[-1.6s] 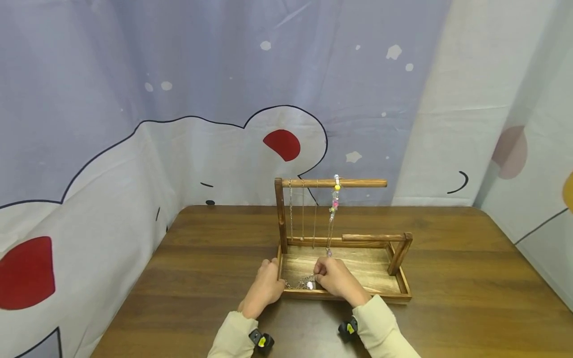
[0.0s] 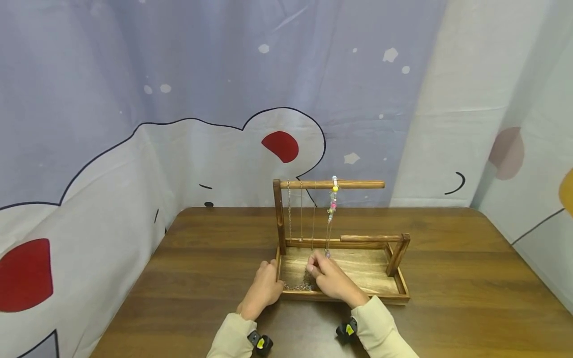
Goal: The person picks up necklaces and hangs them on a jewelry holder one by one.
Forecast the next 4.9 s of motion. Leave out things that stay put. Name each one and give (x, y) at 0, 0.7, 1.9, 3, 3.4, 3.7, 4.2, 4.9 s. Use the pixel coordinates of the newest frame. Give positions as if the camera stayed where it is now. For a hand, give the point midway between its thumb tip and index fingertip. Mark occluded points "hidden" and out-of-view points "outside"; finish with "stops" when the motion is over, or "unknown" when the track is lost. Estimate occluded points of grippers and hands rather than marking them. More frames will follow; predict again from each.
silver chain necklace with pendant: (306, 281) (308, 278) (314, 271) (318, 257) (324, 248) (330, 241) (340, 234) (360, 227)
right hand: (306, 266) (308, 255) (312, 243) (321, 217) (327, 207) (333, 200) (343, 193) (363, 189)

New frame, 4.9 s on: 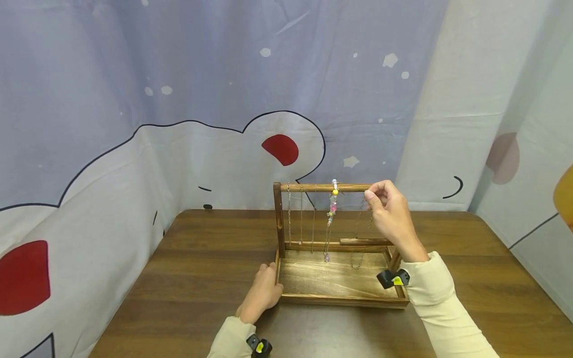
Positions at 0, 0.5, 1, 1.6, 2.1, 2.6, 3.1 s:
silver chain necklace with pendant: (360, 231) (374, 226) (383, 223) (375, 218) (365, 216) (357, 218) (354, 220)
right hand: (363, 193) (380, 189) (390, 181) (380, 174) (370, 176) (361, 182) (357, 194)

